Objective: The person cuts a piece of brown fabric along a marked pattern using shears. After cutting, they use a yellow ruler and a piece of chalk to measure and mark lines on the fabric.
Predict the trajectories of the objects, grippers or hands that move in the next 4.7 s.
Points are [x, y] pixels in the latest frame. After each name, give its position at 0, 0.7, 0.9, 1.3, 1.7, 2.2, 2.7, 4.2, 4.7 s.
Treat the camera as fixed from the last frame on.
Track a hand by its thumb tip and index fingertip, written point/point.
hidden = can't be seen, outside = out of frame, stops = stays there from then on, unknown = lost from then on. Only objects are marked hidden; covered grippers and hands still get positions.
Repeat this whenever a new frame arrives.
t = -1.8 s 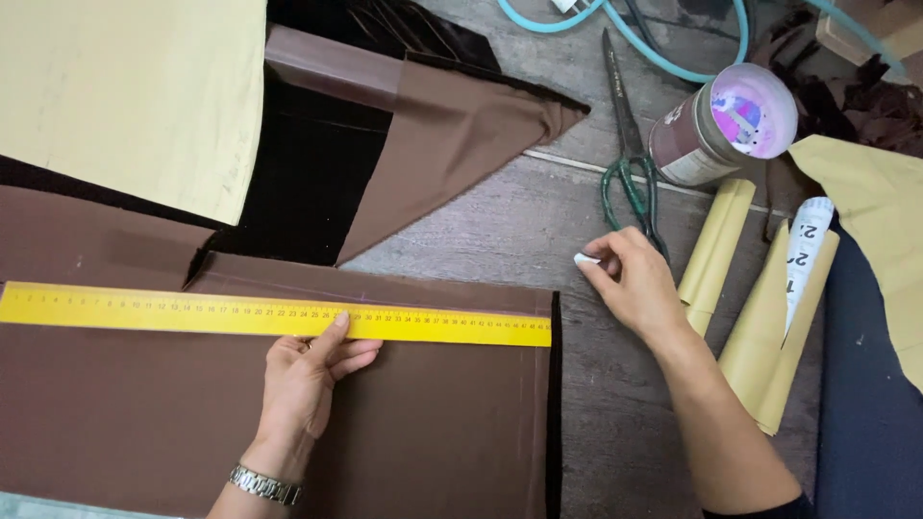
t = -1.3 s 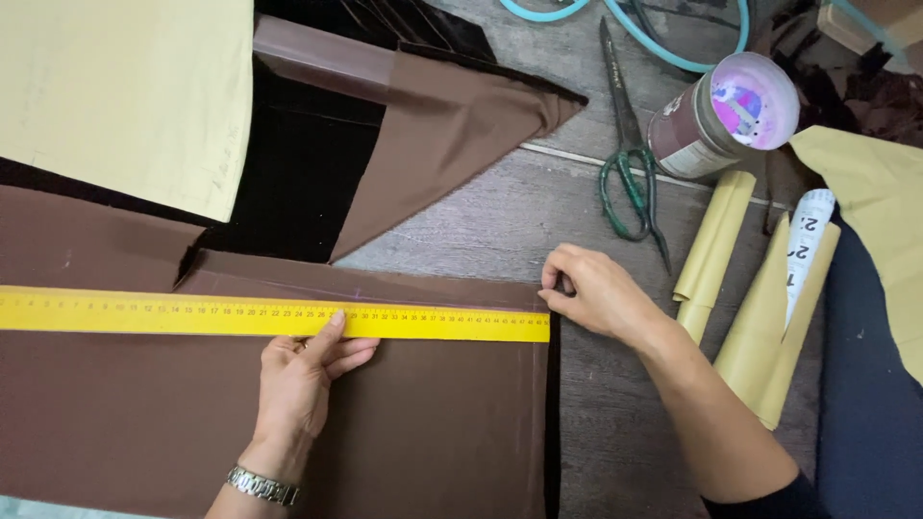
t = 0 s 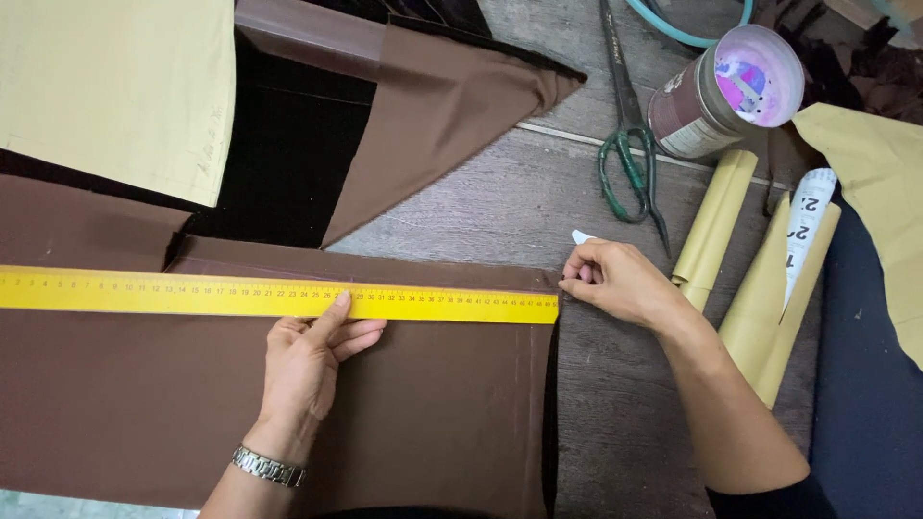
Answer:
yellow ruler: [296, 297] [300, 299] [302, 300] [304, 303] [304, 301] [304, 298] [304, 298] [298, 292] [226, 308]
white tailor's chalk: [580, 236] [580, 236] [580, 236] [581, 239] [573, 245] [568, 265] [564, 286] hidden hidden
left hand: [346, 296]/[352, 299] [353, 297]/[356, 301] [353, 296]/[354, 301] [353, 297]/[355, 303] [355, 299]/[363, 304] [354, 290]/[352, 299] [354, 290]/[354, 297] [355, 285]/[354, 294] [272, 306]/[275, 309]
right hand: [568, 287]/[568, 283] [569, 288]/[568, 284] [570, 288]/[569, 284] [594, 237]/[598, 228] [572, 250]/[584, 247] [552, 274]/[547, 272] [568, 281]/[568, 283] [513, 277]/[511, 280] [501, 274]/[499, 274]

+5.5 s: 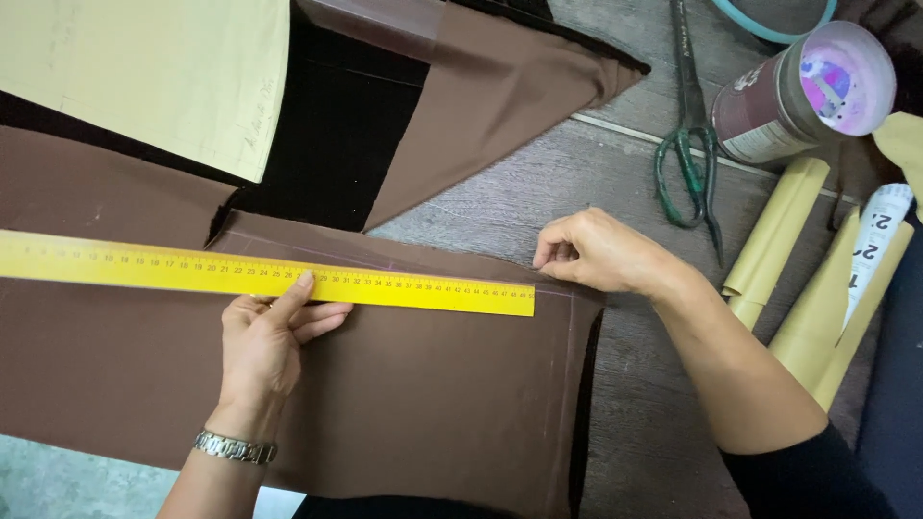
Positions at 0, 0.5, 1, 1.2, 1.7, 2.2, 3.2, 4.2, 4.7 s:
yellow ruler: [267, 278] [268, 267] [266, 264] [265, 265] [257, 262] [259, 259] [212, 265] [87, 232] [81, 226]
left hand: [308, 275]/[309, 281] [312, 260]/[308, 268] [312, 261]/[309, 267] [311, 261]/[308, 269] [310, 261]/[310, 267] [309, 257]/[310, 265] [247, 270]/[251, 277] [130, 233]/[132, 241] [135, 229]/[133, 236]
right hand: [546, 270]/[542, 271] [538, 273]/[534, 273] [492, 267]/[490, 270] [495, 268]/[493, 272] [506, 268]/[502, 270] [480, 265]/[476, 269] [412, 258]/[408, 257] [407, 260]/[403, 260] [395, 259]/[393, 261]

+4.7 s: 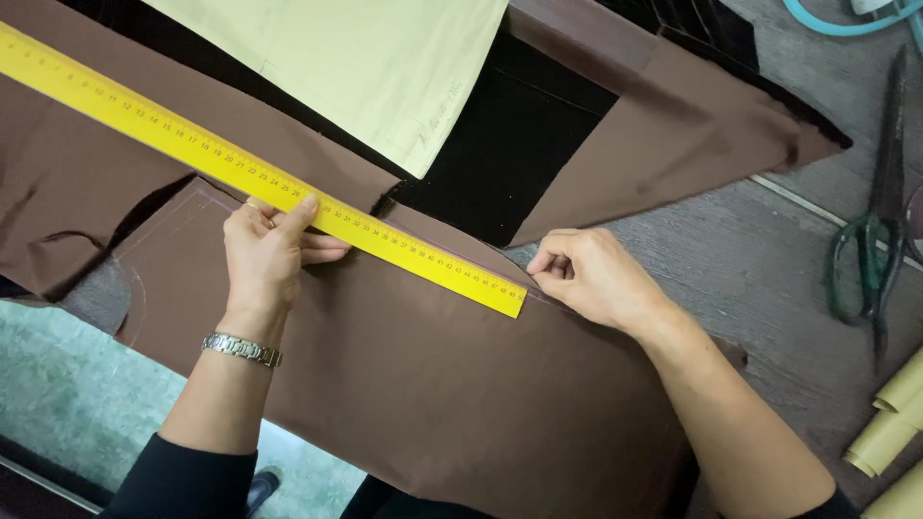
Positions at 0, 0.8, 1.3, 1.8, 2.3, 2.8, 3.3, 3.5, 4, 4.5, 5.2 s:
yellow ruler: [267, 183] [264, 177] [263, 177] [196, 225] [36, 364] outside [32, 215] outside outside [5, 335] [11, 328]
white tailor's chalk: hidden [457, 245] [382, 215] [350, 225] [225, 291] [241, 137] [280, 153] [253, 60] [139, 210] [146, 207] [155, 206]
large brown fabric offcut: [137, 137] [137, 137] [137, 137] [137, 137] [137, 137] [137, 137] [108, 104] [79, 52] [75, 102] stops
left hand: [311, 196]/[300, 200] [311, 196]/[302, 199] [310, 196]/[302, 200] [236, 237]/[246, 238] [91, 375]/[33, 408] [4, 354]/outside [27, 223]/[25, 177] [15, 165]/outside [76, 340]/[34, 309] [82, 335]/[45, 316] [79, 333]/[44, 312]
right hand: [541, 280]/[538, 281] [467, 250]/[459, 249] [401, 214]/[390, 215] [361, 226]/[355, 217] [229, 288]/[236, 283] [246, 135]/[249, 126] [277, 157]/[277, 142] [248, 70]/[263, 68] [139, 210]/[130, 205] [143, 206]/[140, 203] [152, 205]/[152, 203]

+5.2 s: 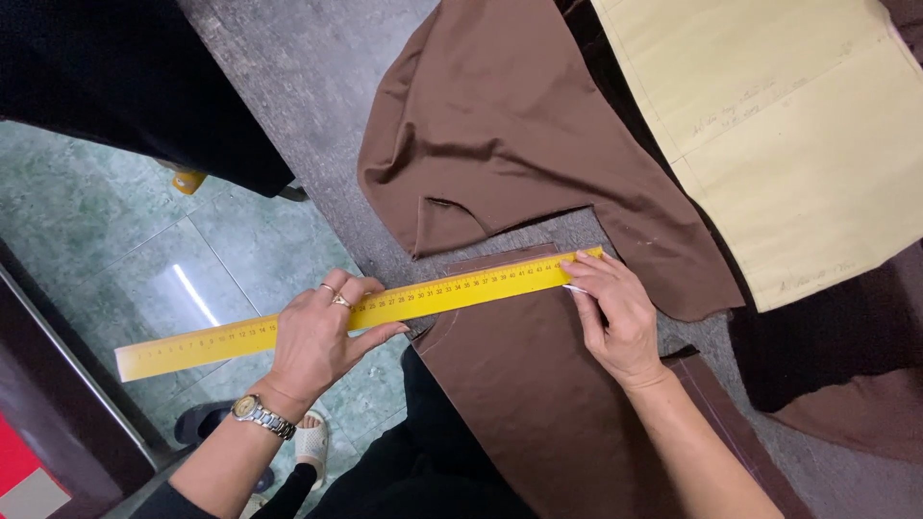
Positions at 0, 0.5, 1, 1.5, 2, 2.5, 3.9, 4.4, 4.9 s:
white tailor's chalk: [573, 288] [572, 289] [572, 288] [572, 288] [571, 288] [492, 258] [447, 271] hidden hidden
left hand: [399, 329]/[376, 293] [397, 326]/[377, 292] [397, 326]/[378, 293] [407, 328]/[386, 288] [523, 333]/[527, 282] [508, 337]/[523, 295] [507, 334]/[520, 301] [509, 333]/[519, 299] [515, 332]/[523, 302]
right hand: [570, 286]/[570, 283] [569, 285]/[569, 282] [569, 286]/[568, 283] [568, 285]/[568, 282] [573, 288]/[567, 282] [496, 257]/[495, 254] [452, 269]/[446, 272] [475, 261]/[470, 267] [507, 254]/[501, 261]

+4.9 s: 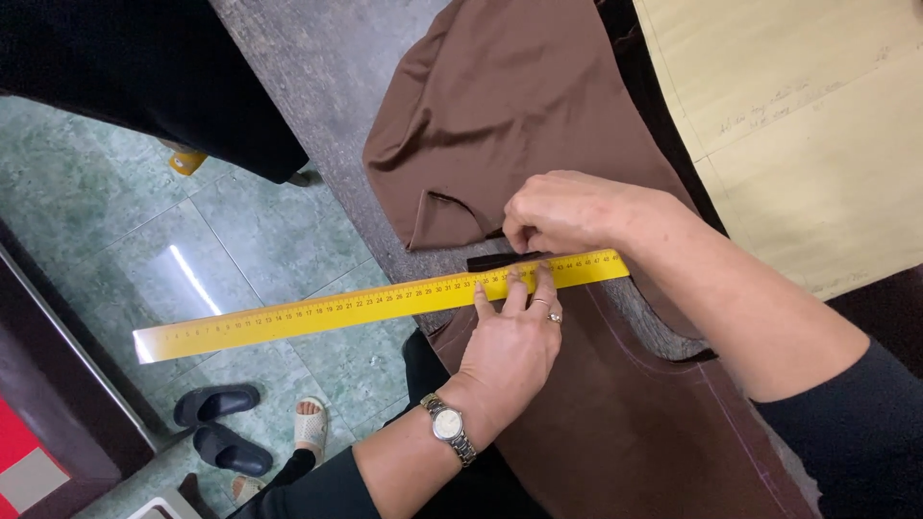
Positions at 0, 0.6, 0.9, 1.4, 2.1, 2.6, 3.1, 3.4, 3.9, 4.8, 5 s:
yellow ruler: [387, 301] [388, 302] [387, 302] [384, 309] [417, 171] [599, 199] [599, 199] [599, 199] [599, 199] [599, 199] hidden
white tailor's chalk: hidden hidden hidden [575, 269] [722, 259] [824, 391] stops
brown fabric panel with chalk lines: [613, 424] [613, 424] [613, 424] [613, 424] [613, 424] [619, 456] [620, 453] outside outside outside outside
left hand: [535, 330]/[544, 299] [550, 324]/[553, 293] [554, 324]/[555, 294] [486, 324]/[497, 277] [394, 191]/[403, 137] [494, 310]/[456, 257] [508, 287]/[483, 267] outside/[724, 489] outside outside outside
right hand: [531, 250]/[524, 258] [562, 244]/[556, 252] [576, 243]/[570, 249] [580, 276]/[581, 269] [738, 267]/[741, 264] [876, 449]/[884, 445] outside outside outside outside outside

